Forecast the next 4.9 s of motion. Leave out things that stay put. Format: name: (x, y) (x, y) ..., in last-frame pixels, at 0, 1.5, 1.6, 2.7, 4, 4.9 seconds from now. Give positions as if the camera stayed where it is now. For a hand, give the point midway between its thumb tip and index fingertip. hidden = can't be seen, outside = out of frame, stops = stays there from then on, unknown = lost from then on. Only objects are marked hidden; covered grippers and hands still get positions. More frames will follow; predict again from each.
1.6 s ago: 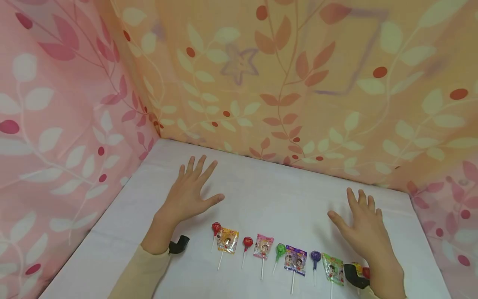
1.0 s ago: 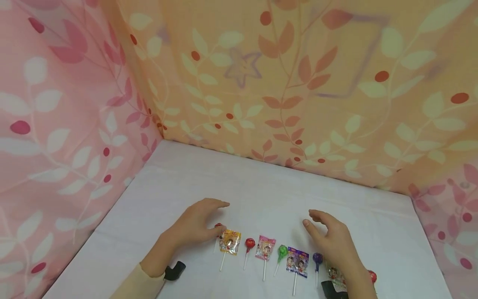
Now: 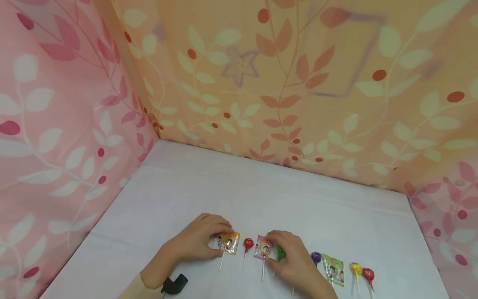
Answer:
orange flat-wrapped lollipop: (229, 243) (237, 210) (237, 207) (238, 199) stops
pink flat-wrapped lollipop: (263, 248) (263, 248) (263, 248) (263, 248) (263, 246) (265, 221)
left hand: (228, 245) (235, 214) (235, 211) (234, 205) (234, 211) (234, 211)
right hand: (265, 251) (263, 256) (263, 257) (263, 256) (264, 253) (266, 229)

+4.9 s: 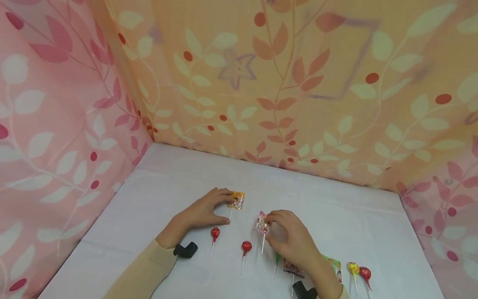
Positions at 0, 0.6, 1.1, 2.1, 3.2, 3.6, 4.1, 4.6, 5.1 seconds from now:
pink flat-wrapped lollipop: (263, 223) (256, 204) (247, 199) stops
right hand: (264, 231) (258, 211) (249, 204) (243, 203) (251, 209) (258, 225) (269, 241) (280, 254) (286, 261)

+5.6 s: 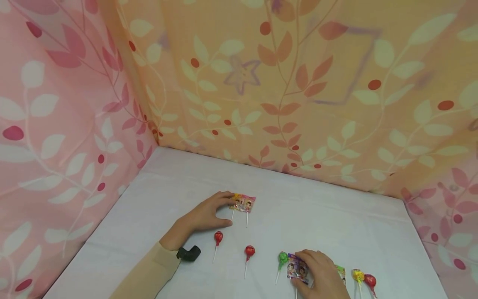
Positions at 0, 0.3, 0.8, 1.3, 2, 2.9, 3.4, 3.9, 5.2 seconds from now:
purple flat-wrapped lollipop: (298, 267) (298, 267) (298, 266) (298, 267) (298, 268) (299, 266) (301, 263) (301, 256) (286, 230)
right hand: (292, 270) (293, 272) (292, 271) (292, 272) (291, 272) (294, 269) (295, 265) (296, 258) (283, 233)

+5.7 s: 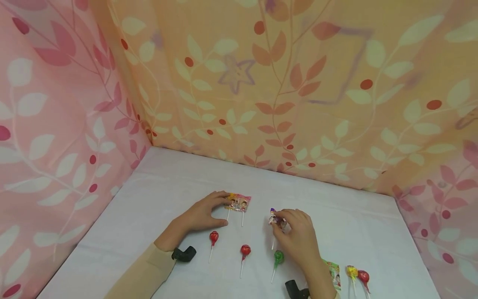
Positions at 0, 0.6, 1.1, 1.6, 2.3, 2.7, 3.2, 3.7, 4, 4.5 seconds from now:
purple flat-wrapped lollipop: (277, 219) (264, 207) (256, 202) (254, 203) stops
right hand: (273, 222) (259, 208) (251, 203) (249, 204) (249, 206) (248, 205) (258, 209) (276, 227) (289, 237) (306, 254)

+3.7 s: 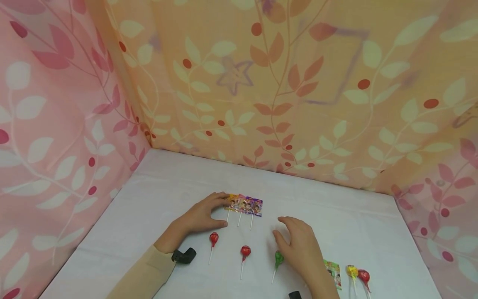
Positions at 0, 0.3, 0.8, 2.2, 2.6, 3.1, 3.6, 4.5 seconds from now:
green flat-wrapped lollipop: (333, 273) (333, 273) hidden (331, 274) (331, 272) (332, 268) (326, 256) (302, 234)
right hand: (276, 227) (289, 237) (306, 254) (325, 278) (325, 278) (327, 274) (324, 260) (299, 238)

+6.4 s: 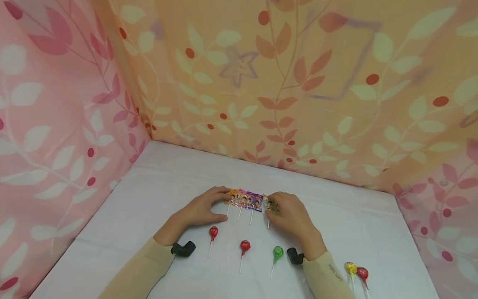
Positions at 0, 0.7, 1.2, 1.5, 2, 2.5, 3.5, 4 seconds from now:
left hand: (228, 210) (228, 210) (228, 210) (228, 209) (220, 200) (216, 236) (213, 241) (213, 241)
right hand: (266, 207) (261, 206) (260, 207) (262, 208) (258, 223) (242, 244) (238, 259) (239, 258)

